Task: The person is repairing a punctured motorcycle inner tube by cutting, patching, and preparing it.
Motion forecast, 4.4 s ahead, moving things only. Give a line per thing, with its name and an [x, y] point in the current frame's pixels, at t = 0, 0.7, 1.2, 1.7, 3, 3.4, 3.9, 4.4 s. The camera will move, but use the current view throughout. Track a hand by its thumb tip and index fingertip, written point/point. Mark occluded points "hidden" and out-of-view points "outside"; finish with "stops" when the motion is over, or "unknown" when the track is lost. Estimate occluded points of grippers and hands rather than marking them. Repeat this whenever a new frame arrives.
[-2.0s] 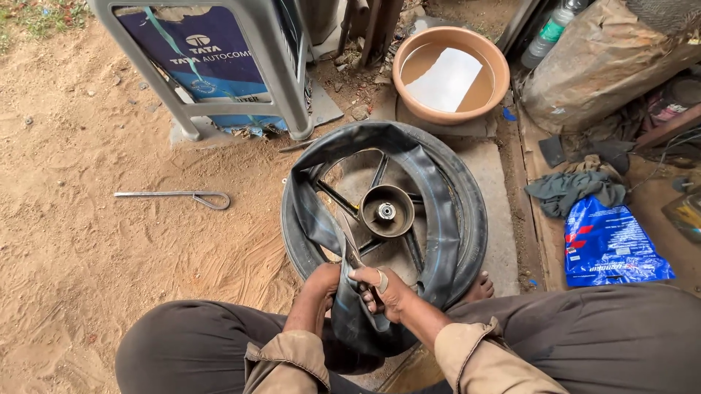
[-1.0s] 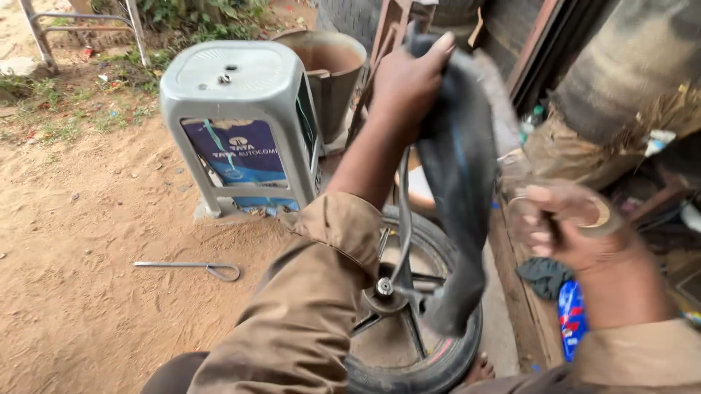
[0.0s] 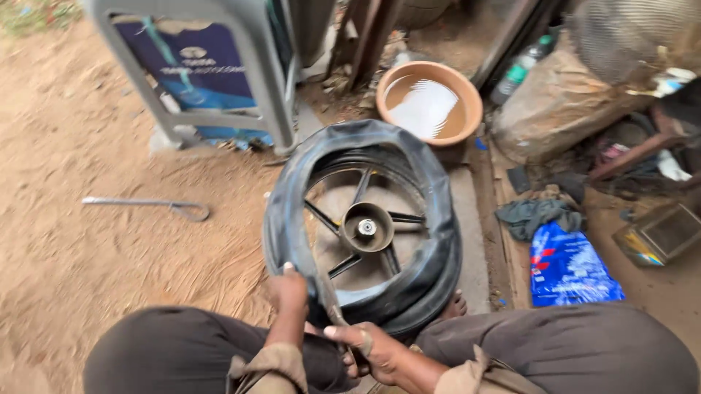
black rubber inner tube: [289, 232] [302, 238] [314, 239] [316, 223] [336, 232] [328, 224] [340, 233] [339, 230]
large metal scissors: [337, 317] [334, 304] [342, 297] [345, 299] [366, 274] [361, 283] [369, 276] [364, 284]
left hand: [290, 265]/[287, 284] [309, 272]/[316, 284] [324, 276]/[329, 292] [320, 242]/[324, 257] [342, 259]/[356, 271] [334, 244]/[342, 251] [347, 258]/[352, 268] [336, 246]/[339, 253]
right hand: [328, 331]/[340, 352] [344, 303]/[341, 335] [352, 289]/[342, 322] [340, 316]/[349, 334] [374, 273]/[365, 301] [359, 297]/[369, 311] [381, 269]/[368, 305] [360, 288]/[367, 309]

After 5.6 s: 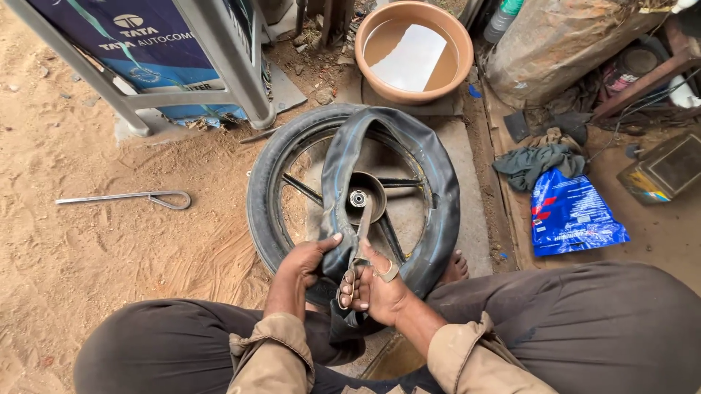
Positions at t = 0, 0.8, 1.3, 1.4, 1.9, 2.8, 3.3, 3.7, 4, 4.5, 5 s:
black rubber inner tube: [336, 202] [318, 188] [525, 56] [561, 54] [304, 183] [317, 207] [323, 209] [331, 209] [331, 210] [333, 214] [331, 207]
large metal scissors: [358, 252] [361, 232] outside outside [344, 300] [357, 295] [369, 299] [372, 291] [376, 291] [375, 282] [376, 279]
left hand: [338, 235]/[342, 240] [310, 148]/[322, 138] outside outside [274, 258]/[278, 252] [325, 267]/[348, 275] [331, 262]/[350, 274] [346, 260]/[364, 277] [349, 264]/[368, 275] [357, 267]/[373, 283] [341, 240]/[350, 250]
right hand: [365, 244]/[354, 282] [367, 263]/[371, 275] outside outside [352, 332]/[382, 324] [370, 291]/[359, 328] [370, 314]/[382, 333] [370, 302]/[375, 324] [376, 297]/[379, 320] [382, 277]/[379, 315] [378, 297]/[386, 311]

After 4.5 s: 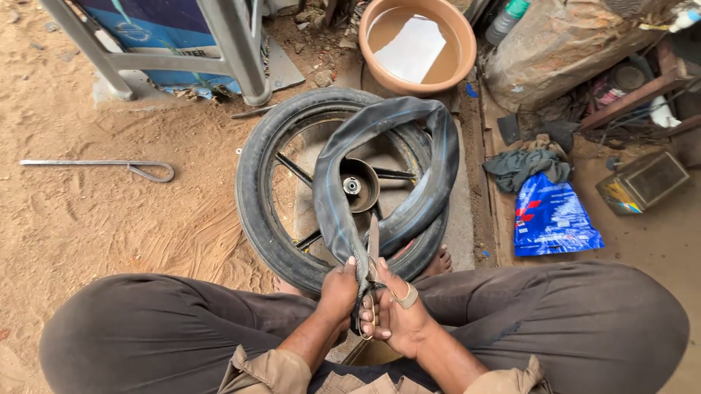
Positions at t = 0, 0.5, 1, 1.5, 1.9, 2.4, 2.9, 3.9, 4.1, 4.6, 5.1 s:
black rubber inner tube: [332, 202] [329, 196] [339, 199] [340, 202] [343, 202] [341, 196] [350, 201] [401, 154] [518, 56] [273, 165] [291, 177]
large metal scissors: [371, 274] [373, 270] [379, 258] [373, 264] [373, 257] [370, 259] [378, 246] [452, 137] [674, 10] [355, 287] [334, 256]
left hand: [352, 257]/[365, 275] [337, 230]/[344, 241] [351, 230]/[360, 234] [348, 227]/[354, 227] [347, 244]/[348, 241] [345, 228]/[350, 227] [352, 222]/[361, 225] [392, 58]/[397, 65] outside [281, 241]/[296, 238] [303, 236]/[311, 240]
right hand: [379, 269]/[373, 306] [373, 288]/[380, 303] [393, 252]/[376, 290] [372, 271]/[380, 288] [371, 264]/[366, 291] [367, 272]/[375, 289] [387, 249]/[369, 280] [456, 169]/[461, 182] [670, 40]/[659, 64] [362, 307]/[386, 315] [332, 277]/[342, 297]

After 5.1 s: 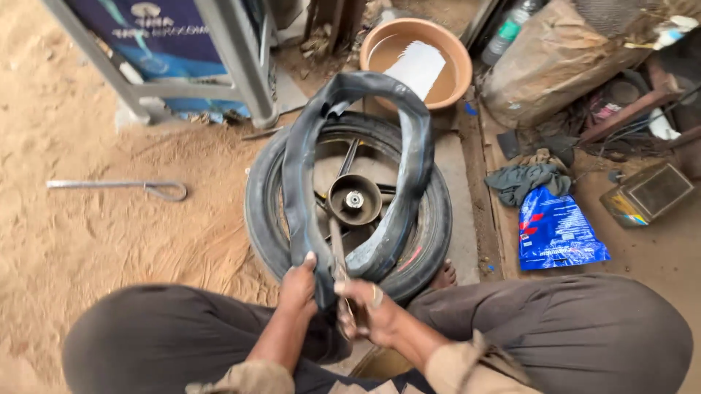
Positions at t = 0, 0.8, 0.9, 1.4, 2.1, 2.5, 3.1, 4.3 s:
black rubber inner tube: [299, 197] [314, 194] [316, 193] [322, 194] [327, 199] [329, 204] stops
large metal scissors: [340, 270] [344, 278] [346, 277] [357, 268] [365, 257] [365, 259] [365, 255] [363, 246]
left hand: [312, 253]/[320, 257] [318, 230]/[327, 238] [321, 230]/[326, 240] [335, 250]/[334, 267] [347, 264]/[345, 272] [346, 268]/[342, 272] [334, 224]/[331, 242] [339, 232]/[346, 234]
right hand: [338, 290]/[348, 309] [340, 297]/[350, 309] [340, 294]/[350, 307] [353, 283]/[361, 301] [364, 260]/[362, 285] [362, 268]/[368, 284] [360, 271]/[371, 286] [361, 261]/[365, 279]

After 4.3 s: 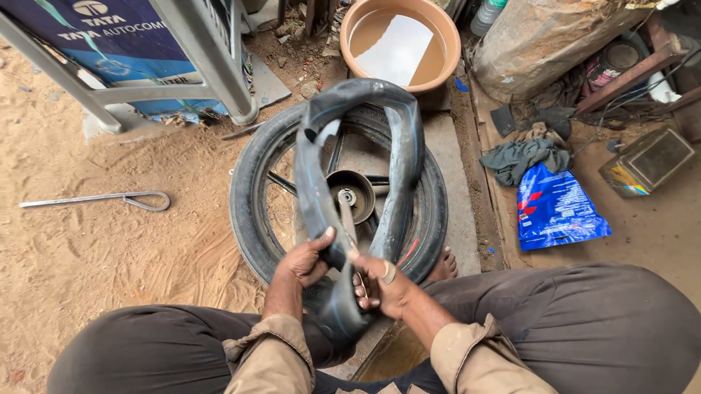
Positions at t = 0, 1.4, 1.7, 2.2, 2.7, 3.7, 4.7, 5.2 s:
black rubber inner tube: [315, 202] [321, 210] [325, 214] [323, 216] [329, 216] [328, 214] [337, 217] [322, 217]
large metal scissors: [353, 243] [349, 250] [355, 242] [352, 250] [356, 241] [352, 248] [362, 232] [370, 229]
left hand: [329, 228]/[337, 230] [325, 223]/[326, 230] [329, 232]/[333, 233] [327, 225]/[333, 227] [335, 233]/[341, 236] [330, 229]/[336, 232] [342, 245]/[351, 248] [328, 241]/[332, 243]
right hand: [351, 258]/[356, 276] [349, 266]/[359, 281] [352, 256]/[357, 281] [351, 265]/[360, 282] [363, 247]/[359, 280] [348, 263]/[359, 280] [361, 241]/[367, 265] [363, 237]/[370, 257]

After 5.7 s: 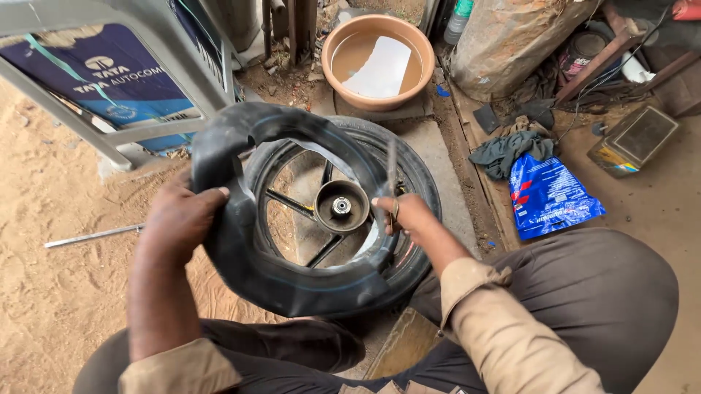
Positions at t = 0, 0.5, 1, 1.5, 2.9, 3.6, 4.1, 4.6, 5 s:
black rubber inner tube: [232, 224] [249, 190] [403, 66] [252, 142] [237, 215] hidden hidden [207, 199] [207, 199]
large metal scissors: [392, 186] [372, 157] [570, 129] [530, 4] [467, 130] [585, 226] [575, 236] [591, 212] [698, 84]
blue plastic packet: [549, 198] [549, 198] [549, 198] [549, 198] [549, 198] [549, 198] [546, 207] [581, 199] [694, 157]
left hand: [226, 194]/[224, 171] [240, 199]/[244, 164] [236, 191]/[240, 167] [212, 155]/[212, 139] [241, 233]/[225, 227] unknown
right hand: [374, 200]/[382, 213] [358, 181]/[364, 188] [548, 88]/[547, 97] outside [476, 163]/[507, 164] [557, 234]/[549, 239] [535, 242]/[536, 242] [549, 218]/[554, 217] [609, 129]/[610, 124]

